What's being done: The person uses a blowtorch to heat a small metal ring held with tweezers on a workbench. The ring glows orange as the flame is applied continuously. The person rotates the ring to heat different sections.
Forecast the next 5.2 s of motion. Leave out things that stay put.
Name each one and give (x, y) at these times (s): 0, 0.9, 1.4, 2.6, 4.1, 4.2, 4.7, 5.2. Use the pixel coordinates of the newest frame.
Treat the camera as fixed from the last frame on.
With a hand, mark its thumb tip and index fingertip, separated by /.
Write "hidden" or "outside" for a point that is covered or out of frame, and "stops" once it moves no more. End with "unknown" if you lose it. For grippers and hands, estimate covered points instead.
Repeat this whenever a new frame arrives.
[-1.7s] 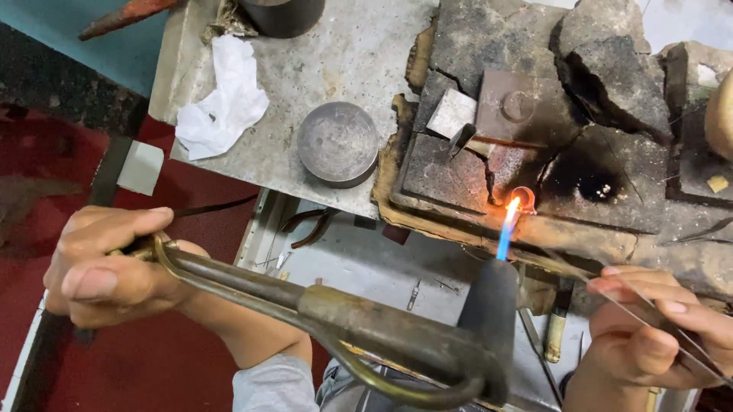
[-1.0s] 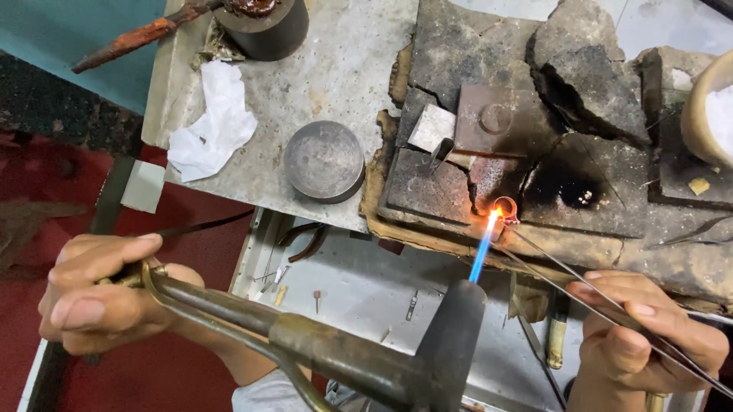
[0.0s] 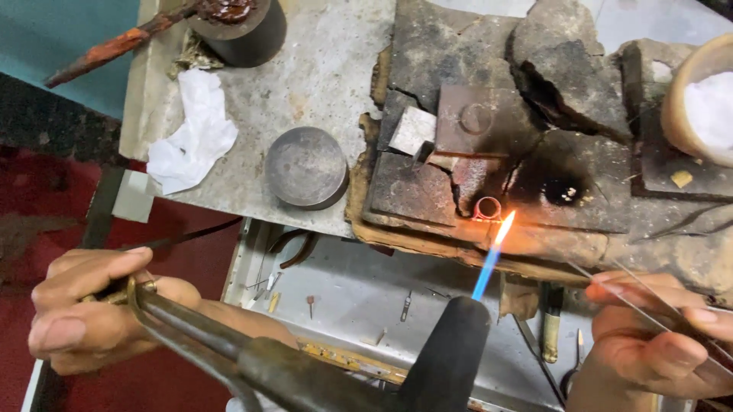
brass blowtorch with black nozzle: (304, 382) (398, 281) (391, 274) (330, 358) stops
long steel tweezers: (657, 309) (667, 288) (673, 284) (613, 298) stops
left hand: (45, 332)/(128, 261) (153, 260)/(215, 224) (150, 257)/(216, 228) (46, 329)/(126, 267) (44, 331)/(133, 259) (45, 331)/(133, 259) (45, 335)/(122, 267) (45, 334)/(132, 260)
right hand: (692, 353)/(693, 315) (704, 315)/(709, 305) (700, 313)/(709, 301) (639, 332)/(654, 309) (627, 329)/(651, 309) (627, 330)/(650, 310) (629, 331)/(655, 309) (624, 329)/(644, 315)

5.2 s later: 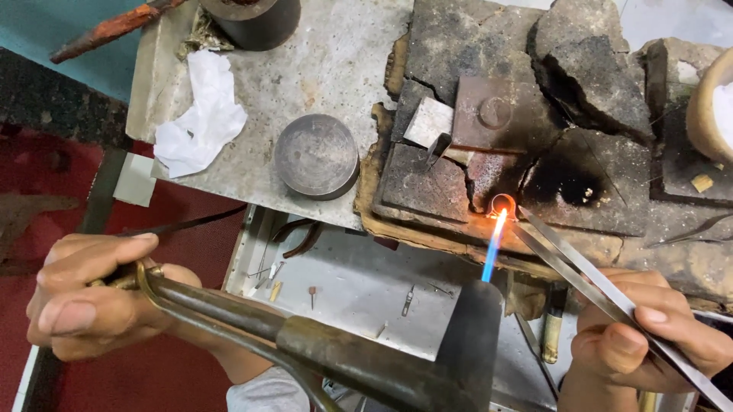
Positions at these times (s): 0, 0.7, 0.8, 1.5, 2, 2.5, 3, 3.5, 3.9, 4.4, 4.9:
brass blowtorch with black nozzle: (340, 351) (339, 349) (339, 350) (355, 338) (372, 329) (371, 322) (371, 318) (366, 322) stops
left hand: (48, 317)/(137, 244) (49, 314)/(134, 243) (47, 312)/(133, 243) (68, 306)/(145, 235) (85, 295)/(159, 234) (82, 291)/(158, 237) (80, 290)/(155, 243) (75, 294)/(152, 242) (78, 291)/(154, 241) (74, 296)/(151, 241) (79, 288)/(155, 239)
right hand: (636, 334)/(656, 321) (632, 332)/(656, 322) (631, 333)/(653, 322) (628, 335)/(651, 324) (631, 334)/(651, 324) (627, 335)/(645, 324) (629, 333)/(652, 323) (629, 336)/(649, 325) (632, 337)/(652, 328) (634, 332)/(656, 323) (669, 340)/(681, 316)

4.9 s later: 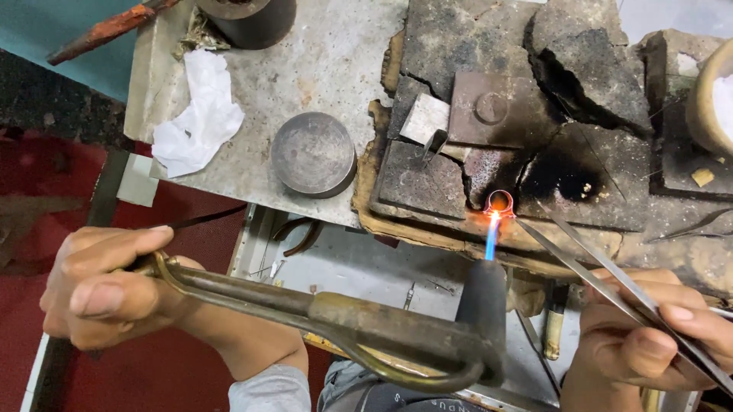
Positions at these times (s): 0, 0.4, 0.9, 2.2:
brass blowtorch with black nozzle: (361, 320) (352, 327) (349, 335) (278, 343)
long steel tweezers: (632, 302) (632, 299) (631, 299) (698, 260)
left hand: (73, 290)/(151, 240) (63, 298)/(143, 235) (60, 306)/(140, 240) (48, 291)/(139, 229)
right hand: (668, 337)/(681, 313) (667, 339)/(679, 315) (670, 339)/(679, 316) outside/(693, 303)

